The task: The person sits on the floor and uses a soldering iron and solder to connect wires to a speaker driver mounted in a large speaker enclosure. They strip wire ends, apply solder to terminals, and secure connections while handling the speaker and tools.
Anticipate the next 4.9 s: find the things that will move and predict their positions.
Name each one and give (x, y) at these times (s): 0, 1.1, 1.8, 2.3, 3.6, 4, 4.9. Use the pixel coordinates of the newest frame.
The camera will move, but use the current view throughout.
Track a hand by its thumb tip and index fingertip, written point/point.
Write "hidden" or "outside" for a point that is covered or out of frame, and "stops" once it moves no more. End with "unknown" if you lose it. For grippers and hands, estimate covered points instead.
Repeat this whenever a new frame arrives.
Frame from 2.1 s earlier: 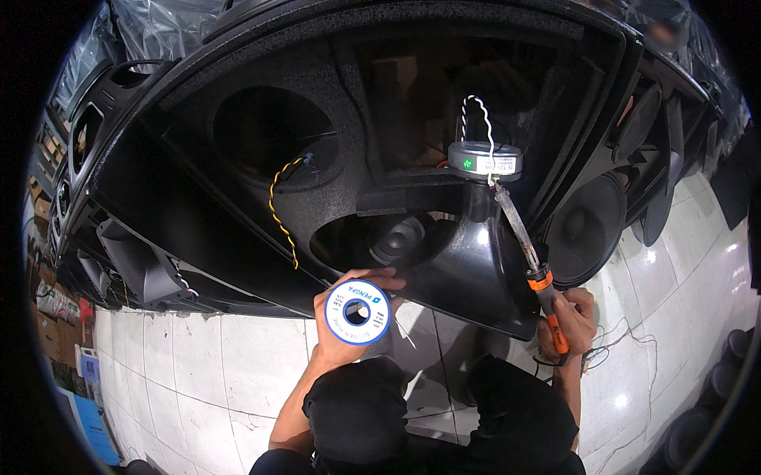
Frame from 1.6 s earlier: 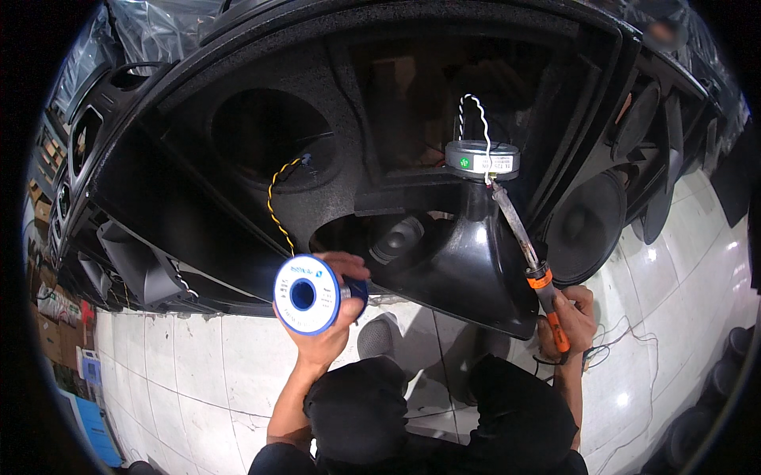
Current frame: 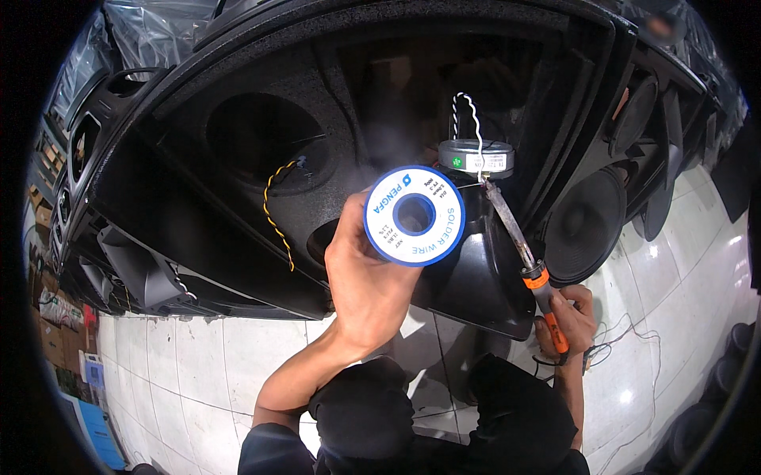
blue and white solder wire spool: (414, 216) (408, 226) (407, 224) (402, 224) (292, 287) (357, 352) (330, 356)
orange-handled soldering iron: (535, 275) (535, 274) (536, 273) (536, 273) (632, 346) (602, 374) (556, 369)
left hand: (436, 240)/(399, 193) (430, 246)/(392, 196) (429, 243)/(393, 195) (426, 243)/(390, 197) (293, 281)/(289, 270) (306, 313)/(320, 317) (312, 335)/(322, 337)
right hand: (534, 314)/(544, 297) (532, 312)/(543, 296) (531, 312)/(546, 297) (532, 310)/(544, 294) (634, 383)/(638, 362) (612, 384)/(608, 378) (554, 384)/(559, 364)

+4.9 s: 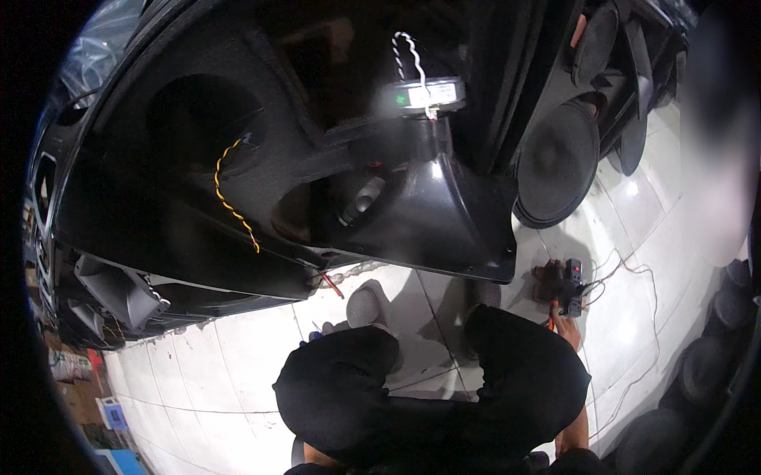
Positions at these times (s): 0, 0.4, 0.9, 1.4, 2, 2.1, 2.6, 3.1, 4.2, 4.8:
blue and white solder wire spool: (317, 336) (300, 344) (300, 344) (300, 344) (300, 344) (300, 344) (300, 344) (300, 344) hidden hidden
black horn with speaker driver: (432, 192) (432, 192) (436, 191) (425, 187) (404, 155) (409, 152) (405, 158) (394, 162) (383, 95) (429, 88)
left hand: (302, 318)/(312, 318) (301, 324)/(310, 324) (302, 273)/(298, 262) (378, 262)/(371, 240) (368, 251)/(368, 227) (371, 251)/(372, 223) (393, 230)/(388, 221) (391, 243)/(396, 216) (328, 190)/(316, 174) (323, 274)/(324, 266)
right hand: (554, 330)/(556, 309) (579, 289)/(585, 276) (518, 249)/(497, 222) (523, 245)/(504, 220) (390, 251)/(379, 212) (382, 255)/(376, 217) (477, 182)/(553, 115) (421, 214)/(405, 191) (500, 119)/(515, 127) (425, 398)/(443, 332)

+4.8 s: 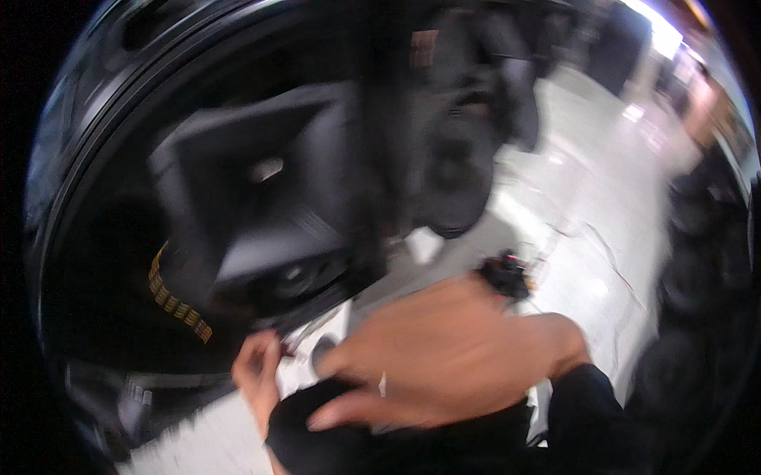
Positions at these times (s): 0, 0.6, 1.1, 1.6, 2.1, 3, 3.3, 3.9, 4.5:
black horn with speaker driver: (264, 184) (269, 183) (257, 183) (286, 173) (288, 167) stops
left hand: (268, 345)/(266, 339) (232, 279)/(202, 262) (297, 264)/(279, 255) (330, 253)/(329, 251) (385, 253)/(394, 250) (355, 299)/(359, 296) (358, 304)/(361, 301) (365, 324)/(364, 306) (358, 323)/(359, 307)
right hand: (343, 418)/(341, 364) (359, 385)/(372, 354) (386, 381)/(399, 349) (388, 374)/(395, 351) (391, 374)/(399, 350) (372, 368)/(400, 340) (365, 377)/(393, 351) (363, 385)/(392, 360) (365, 363)/(379, 345)

